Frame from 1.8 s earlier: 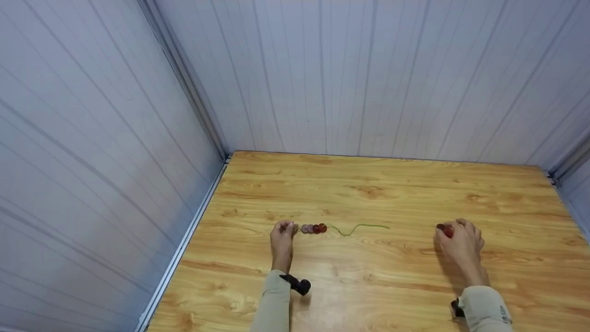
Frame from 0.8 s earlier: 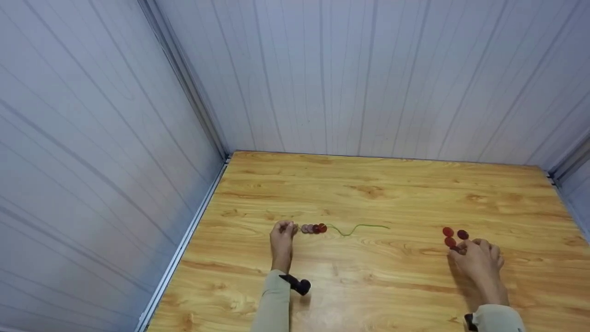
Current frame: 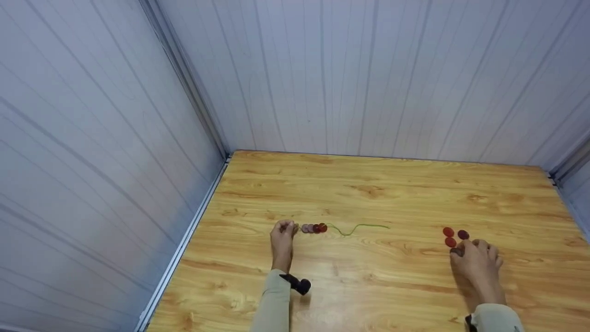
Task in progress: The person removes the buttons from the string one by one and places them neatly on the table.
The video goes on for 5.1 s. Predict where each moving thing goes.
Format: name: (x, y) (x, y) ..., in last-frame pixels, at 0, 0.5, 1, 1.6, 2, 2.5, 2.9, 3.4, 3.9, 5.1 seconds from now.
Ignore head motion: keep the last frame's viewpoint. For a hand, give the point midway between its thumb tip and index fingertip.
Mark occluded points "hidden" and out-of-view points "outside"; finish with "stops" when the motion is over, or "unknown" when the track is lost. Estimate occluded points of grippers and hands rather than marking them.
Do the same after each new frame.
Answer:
green string with buttons: (333, 227) (333, 227) (333, 227) (333, 227) (332, 227) (332, 226) (332, 227) (331, 226) (328, 225) (311, 228)
right hand: (451, 250) (451, 246) (431, 231) (403, 221) (385, 219) (361, 219) (344, 224) (332, 228) (325, 226) (317, 225)

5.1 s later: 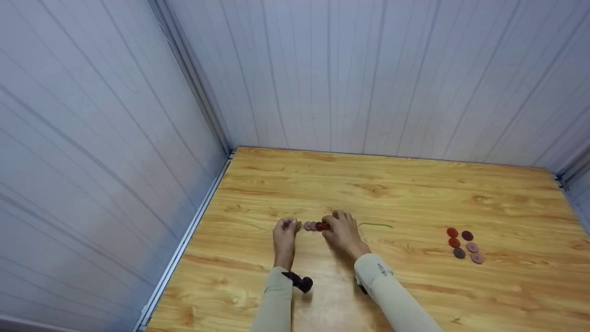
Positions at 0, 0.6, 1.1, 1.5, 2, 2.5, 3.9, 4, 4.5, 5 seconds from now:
red button: (325, 226) (328, 225) (334, 225) (339, 224) (346, 222) (355, 221) (385, 218) (387, 218) (393, 219) (399, 219)
green string with buttons: (313, 226) (315, 225) (323, 225) (331, 225) (334, 225) (336, 224) (339, 224) stops
right hand: (320, 223) (323, 224) (329, 224) (333, 223) (341, 220) (350, 219) (379, 218) (381, 218) (387, 219) (394, 218)

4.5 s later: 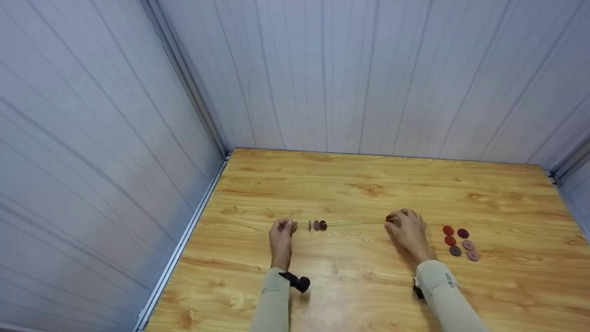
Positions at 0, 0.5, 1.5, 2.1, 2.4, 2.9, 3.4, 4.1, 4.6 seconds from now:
red button: (390, 218) (396, 218) (407, 219) (411, 219) (413, 219) (414, 220) (415, 219) (417, 220) (421, 221)
green string with buttons: (337, 223) (338, 224) (341, 225) (341, 224) (342, 224) (343, 225) (343, 226) (327, 228) (326, 228)
right hand: (384, 218) (391, 217) (401, 218) (407, 217) (408, 217) (410, 218) (411, 218) (413, 218) (417, 219)

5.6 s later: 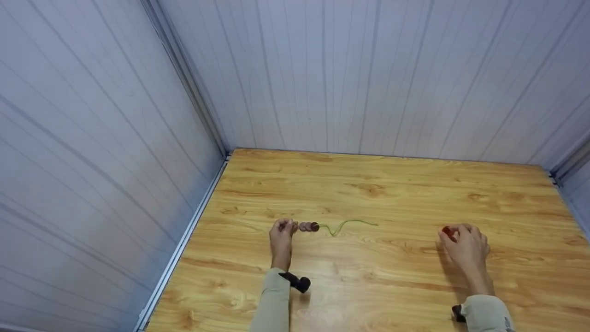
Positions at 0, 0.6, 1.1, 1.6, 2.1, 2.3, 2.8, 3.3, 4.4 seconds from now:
red button: (446, 230) (466, 249) (477, 260) (478, 263) (479, 265) (478, 265) (477, 265) hidden (478, 266)
right hand: (442, 229) (462, 245) (471, 256) (472, 259) (473, 264) (472, 263) (473, 261) (452, 241) (371, 222)

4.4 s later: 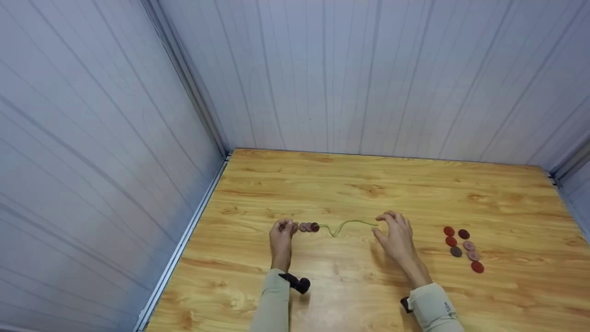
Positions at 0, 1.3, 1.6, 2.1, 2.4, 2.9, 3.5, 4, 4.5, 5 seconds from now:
dark maroon button: (314, 227) (314, 227) (314, 227) (314, 227) (314, 227) (315, 229) (319, 228) (328, 225) (346, 222) (360, 219)
green string with buttons: (327, 228) (327, 228) (325, 226) (321, 226) (309, 227) (307, 227) (309, 228) (319, 226) (325, 226) (328, 225)
right hand: (371, 222) (330, 223) (326, 222) (317, 223) (314, 223) (310, 228) (314, 227) (323, 223) (341, 220) (356, 218)

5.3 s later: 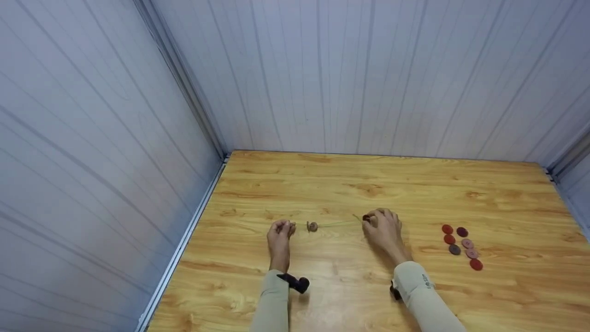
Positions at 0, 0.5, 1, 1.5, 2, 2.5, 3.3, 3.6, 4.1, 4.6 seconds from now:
dark maroon button: (366, 218) (374, 217) (384, 215) (391, 215) (400, 214) (408, 213) (417, 213) (418, 213) (425, 215) (441, 226)
green string with buttons: (328, 225) (331, 224) (333, 224) (336, 223) (337, 223) (339, 222) (315, 228) stops
right hand: (361, 217) (370, 216) (380, 215) (388, 214) (396, 213) (404, 211) (415, 212) (415, 212) (422, 214) (438, 225)

